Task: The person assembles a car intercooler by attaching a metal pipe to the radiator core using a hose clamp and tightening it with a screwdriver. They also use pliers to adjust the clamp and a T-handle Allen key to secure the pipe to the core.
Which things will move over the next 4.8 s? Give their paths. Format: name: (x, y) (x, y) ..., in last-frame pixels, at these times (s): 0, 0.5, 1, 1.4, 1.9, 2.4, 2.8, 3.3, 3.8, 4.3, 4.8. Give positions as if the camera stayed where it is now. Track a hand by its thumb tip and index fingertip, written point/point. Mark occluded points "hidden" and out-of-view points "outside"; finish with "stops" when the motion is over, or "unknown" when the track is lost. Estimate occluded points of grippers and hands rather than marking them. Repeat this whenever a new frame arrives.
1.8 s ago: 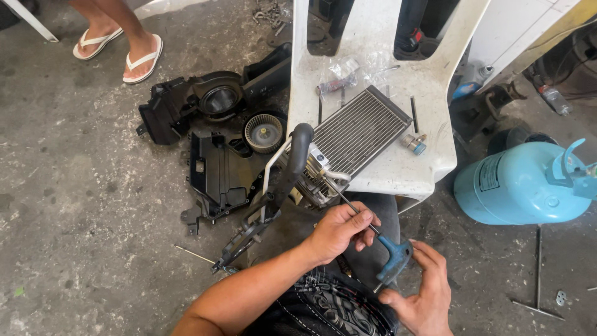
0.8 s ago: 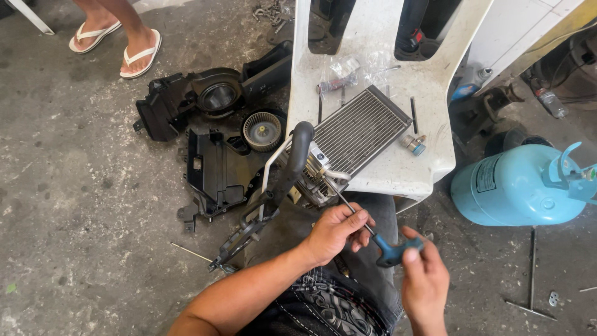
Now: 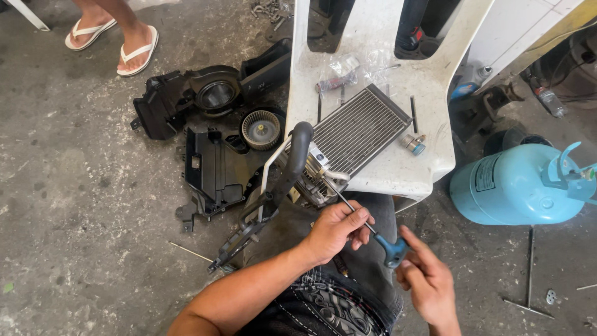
blue T-handle Allen key: (381, 240) (381, 237) (379, 238) (386, 230) (382, 234) (386, 244) (387, 233) (395, 220) (389, 218) (391, 222) (398, 220)
left hand: (362, 212)/(368, 224) (363, 209)/(369, 221) (362, 207)/(367, 219) (362, 202)/(369, 213) (363, 205)/(369, 217) (356, 216)/(347, 215) (357, 196)/(357, 205) (373, 208)/(380, 205) (382, 203)/(387, 205) (374, 198)/(383, 204) (372, 194)/(381, 203)
right hand: (403, 270)/(398, 241) (398, 272)/(394, 240) (386, 282)/(377, 252) (400, 265)/(398, 242) (411, 257)/(408, 236) (404, 260)/(416, 231) (400, 252)/(412, 226) (411, 241)/(396, 227) (435, 283)/(386, 244) (469, 282)/(411, 236) (490, 262)/(433, 222)

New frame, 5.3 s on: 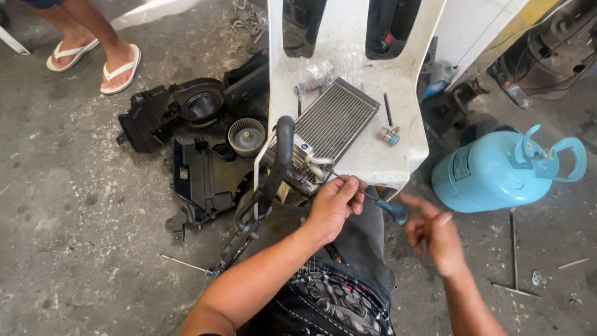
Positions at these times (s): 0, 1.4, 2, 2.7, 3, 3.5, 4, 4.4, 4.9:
blue T-handle Allen key: (382, 203) (381, 207) (384, 205) (382, 201) (381, 204) (382, 204) (386, 195) (388, 187) (387, 189)
left hand: (353, 181)/(362, 190) (350, 177)/(358, 186) (349, 175)/(356, 184) (348, 177)/(356, 185) (380, 209)/(380, 205) (325, 149)/(303, 104) (320, 134)/(304, 103) stops
right hand: (447, 224)/(402, 210) (450, 252)/(397, 235) (432, 231)/(401, 218) (394, 223)/(402, 203) (407, 209)/(394, 234) (399, 210)/(400, 191) (393, 213)/(401, 195) (400, 197)/(399, 188) (392, 203)/(403, 189)

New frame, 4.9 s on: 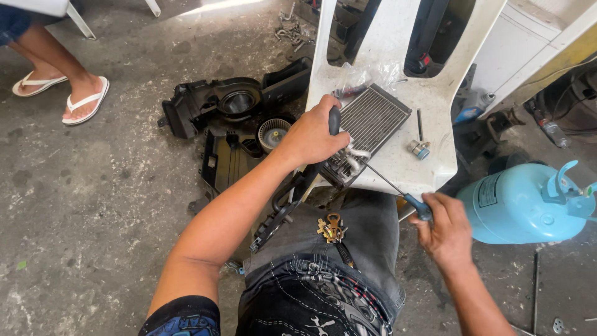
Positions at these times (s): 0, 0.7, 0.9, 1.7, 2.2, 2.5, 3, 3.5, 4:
blue T-handle Allen key: (408, 198) (401, 207) (406, 205) (415, 197) (409, 201) (406, 204) (416, 199) (409, 205) (408, 210)
left hand: (345, 136)/(334, 103) (346, 140)/(335, 107) (346, 146)/(338, 112) (349, 147)/(338, 114) (348, 148)/(337, 115) (350, 149)/(337, 116) (336, 139)/(340, 129) (330, 141)/(338, 134) (331, 143)/(337, 135)
right hand: (412, 212)/(424, 200) (420, 232)/(433, 197) (414, 223)/(422, 202) (417, 219)/(440, 194) (436, 204)/(418, 206) (421, 225)/(430, 209) (427, 213)/(418, 207) (419, 223)/(405, 207) (416, 238)/(409, 210)

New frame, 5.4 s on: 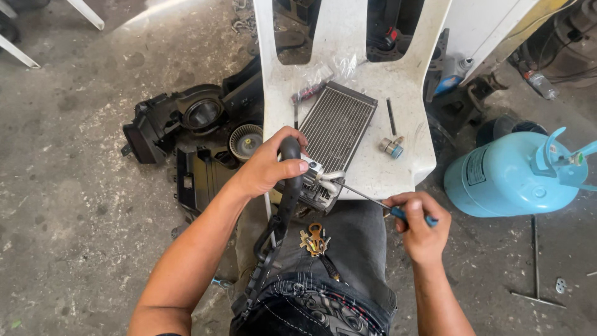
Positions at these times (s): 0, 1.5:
blue T-handle Allen key: (394, 211) (378, 221)
right hand: (413, 197)/(396, 199) (384, 239)/(373, 232)

